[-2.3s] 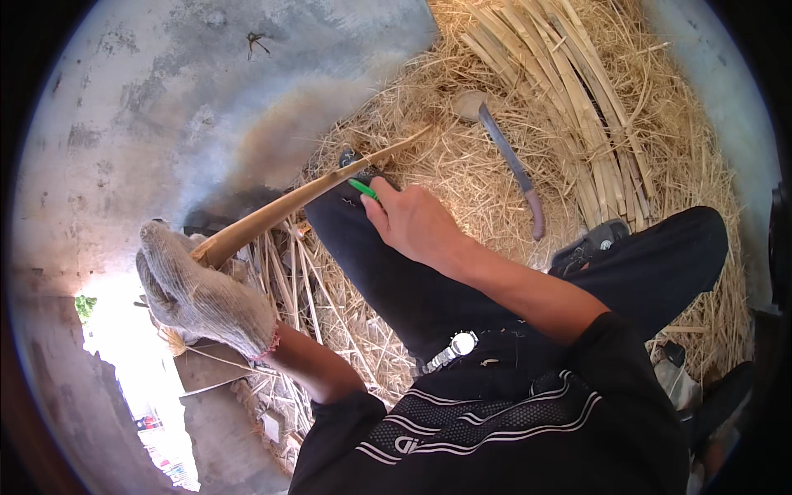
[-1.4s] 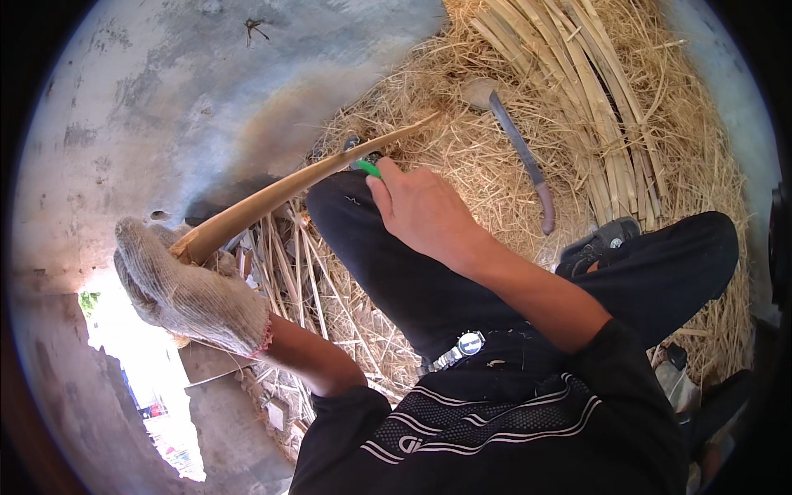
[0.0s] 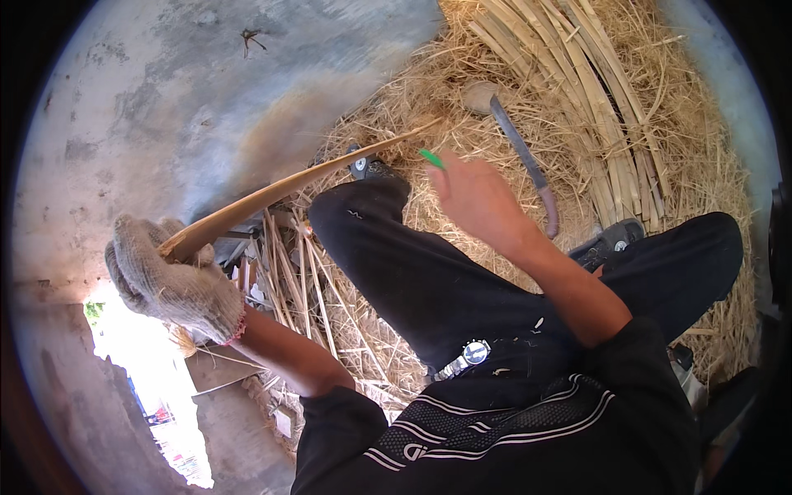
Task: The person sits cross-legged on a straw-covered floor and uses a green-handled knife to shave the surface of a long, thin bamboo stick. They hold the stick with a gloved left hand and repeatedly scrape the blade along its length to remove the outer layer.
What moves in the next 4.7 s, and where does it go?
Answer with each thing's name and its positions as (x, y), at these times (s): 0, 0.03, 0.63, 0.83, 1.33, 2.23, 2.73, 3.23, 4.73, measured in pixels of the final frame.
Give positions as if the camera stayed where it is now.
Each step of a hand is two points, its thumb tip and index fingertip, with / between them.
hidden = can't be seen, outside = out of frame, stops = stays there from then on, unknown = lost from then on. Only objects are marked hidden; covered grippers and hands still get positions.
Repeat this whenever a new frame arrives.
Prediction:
long thin bamboo stick: (301, 178) (299, 182) (306, 174) (307, 160) (300, 170) (298, 167) (294, 172) (289, 165) (284, 156)
green-handled knife: (432, 158) (412, 163) (383, 155) (398, 146) (443, 155) (411, 134) (408, 141) (475, 115) (422, 148)
left hand: (151, 229)/(129, 217) (150, 227)/(125, 215) (136, 221)/(135, 211) (125, 212)/(132, 208) (129, 219)/(142, 215) (129, 219)/(135, 221) (135, 217)/(125, 220) (114, 203)/(135, 213) (129, 181)/(91, 159)
right hand: (422, 183)/(438, 186) (413, 179)/(430, 183) (386, 169)/(399, 169) (399, 153)/(410, 152) (440, 163)/(446, 168) (417, 141)/(423, 141) (419, 148)/(424, 150) (480, 118)/(482, 108) (425, 157)/(435, 152)

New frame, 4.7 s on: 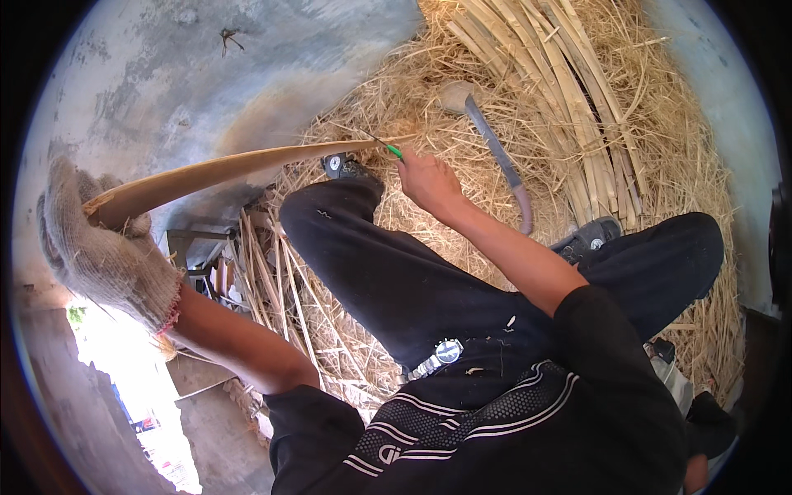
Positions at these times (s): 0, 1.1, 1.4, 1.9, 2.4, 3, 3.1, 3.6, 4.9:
long thin bamboo stick: (254, 162) (255, 159) (249, 151) (250, 145) (239, 74) (306, 63) (303, 85) (284, 94) (219, 279)
green-handled knife: (394, 151) (405, 155) (403, 150) (398, 144) (420, 118) (415, 116) (425, 120) (428, 123) (419, 180)
left hand: (106, 189)/(71, 168) (77, 156)/(87, 173) (78, 152)/(84, 158) (78, 141)/(94, 158) unknown
right hand: (396, 160)/(406, 155) (408, 167)/(416, 163) (405, 161)/(415, 155) (409, 150)/(410, 150) (420, 127)/(432, 126) (420, 121)/(429, 125) (425, 125)/(429, 135) (432, 131)/(435, 130) (430, 209)/(433, 195)

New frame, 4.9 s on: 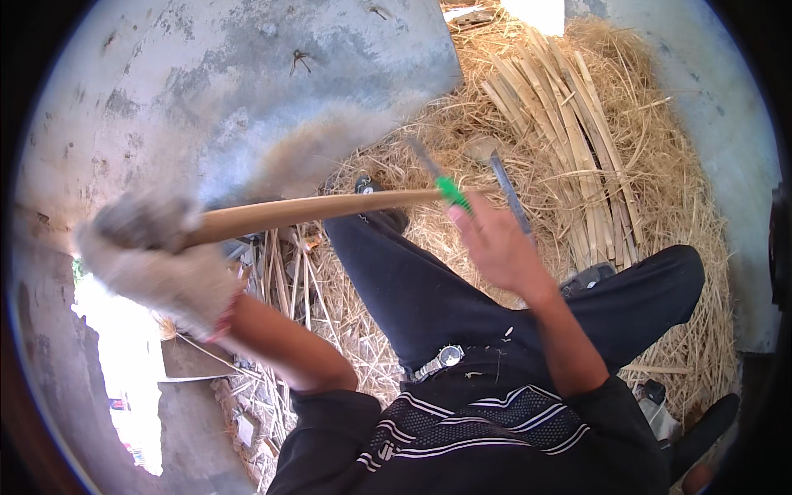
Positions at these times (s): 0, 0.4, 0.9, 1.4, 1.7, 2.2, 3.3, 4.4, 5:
long thin bamboo stick: (309, 208) (356, 229) (374, 227) (407, 221) (414, 221) (407, 228) (406, 196) (367, 233) (352, 226)
green-handled knife: (450, 191) (400, 242) (397, 251) (468, 229) (478, 225) (471, 211) (468, 195) (487, 190) (434, 194)
left hand: (92, 216)/(126, 255) (109, 245)/(186, 278) (137, 247)/(183, 284) (157, 232)/(202, 297) (154, 235)/(204, 304) (159, 241)/(206, 302) (166, 163)/(196, 232) (136, 252)/(193, 297) (133, 260)/(173, 244)
right hand: (456, 210)/(458, 206) (399, 272)/(415, 265) (402, 275)/(418, 267) (464, 241)/(476, 239) (474, 242)/(484, 240) (473, 236)/(480, 234) (479, 204)/(484, 204) (471, 203)/(474, 210) (433, 211)/(438, 208)

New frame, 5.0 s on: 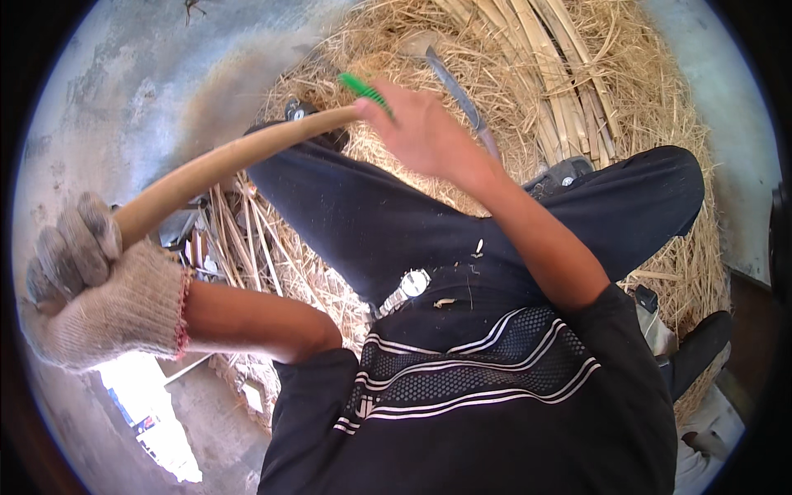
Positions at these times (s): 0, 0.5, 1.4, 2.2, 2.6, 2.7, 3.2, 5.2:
long thin bamboo stick: (247, 151) (267, 159) (301, 226) (286, 260) (293, 338) (296, 330) (294, 240) (319, 189)
green-handled knife: (361, 89) (353, 145) (380, 171) (430, 189) (370, 189) (387, 186) (337, 209) (364, 155)
right hand: (361, 108)/(371, 105) (366, 172)/(385, 165) (388, 200)/(408, 193) (438, 207)/(455, 209) (375, 217)/(398, 209) (385, 214)/(405, 205) (344, 229)/(370, 223) (386, 183)/(407, 172)

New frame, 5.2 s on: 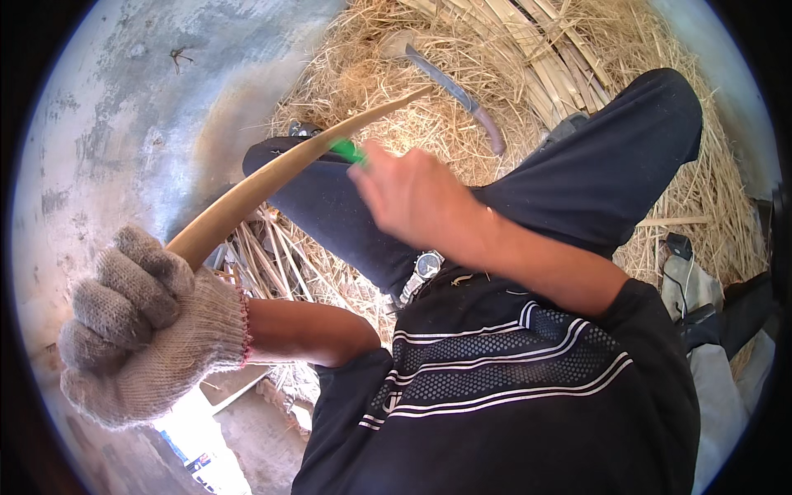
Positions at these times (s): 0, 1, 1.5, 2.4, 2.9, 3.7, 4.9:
long thin bamboo stick: (282, 168) (282, 168) (286, 172) (299, 163) (298, 162) (300, 169) (302, 175)
green-handled knife: (346, 151) (358, 138) (316, 190) (470, 111) (375, 140) (388, 127) (378, 128)
left hand: (67, 356)/(128, 360) (69, 337)/(126, 349) (83, 364)/(140, 358) (82, 345)/(138, 362) (80, 372)/(141, 363) (86, 368)/(150, 371) (104, 382)/(159, 377)
right hand: (372, 171)/(391, 159) (390, 144)/(400, 139) (341, 202)/(357, 186) (476, 123)/(480, 119) (375, 161)/(388, 152) (398, 140)/(407, 133) (390, 138)/(400, 134)

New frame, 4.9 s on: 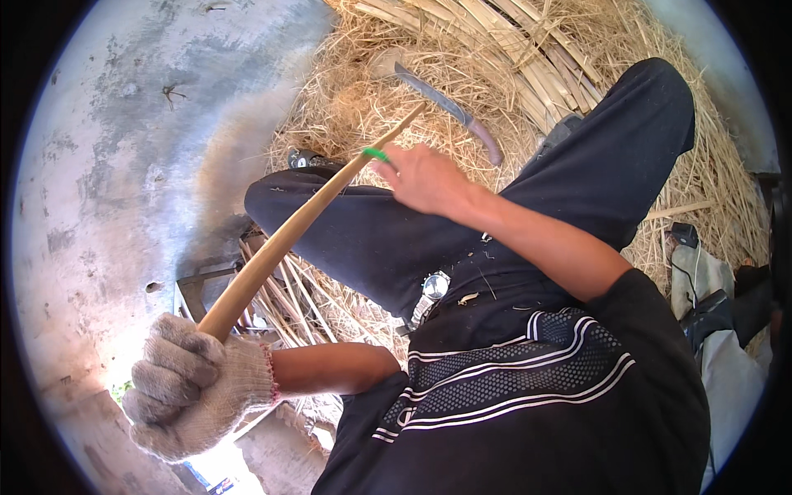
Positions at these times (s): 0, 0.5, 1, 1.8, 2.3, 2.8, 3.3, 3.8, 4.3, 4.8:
long thin bamboo stick: (303, 217) (306, 204) (297, 220) (289, 209) (287, 214) (295, 209) (300, 218) (293, 215) (298, 220) (297, 200)
green-handled knife: (375, 155) (434, 142) (373, 162) (336, 195) (360, 168) (415, 138) (419, 137) (382, 168) (352, 189) (417, 137)
left hand: (133, 421)/(185, 413) (130, 420)/(174, 409) (128, 409)/(175, 405) (112, 389)/(165, 393) (109, 413)/(172, 408) (116, 421)/(179, 410) (125, 422)/(184, 412) (128, 416)/(179, 406) (131, 417)/(181, 409) (114, 385)/(168, 390)
right hand: (387, 164)/(397, 158) (425, 159)/(434, 157) (388, 168)/(401, 165) (352, 203)/(371, 198) (374, 180)/(389, 174) (415, 157)/(425, 154) (429, 152)/(438, 150) (384, 184)/(401, 178) (376, 191)/(389, 186) (416, 150)/(428, 151)

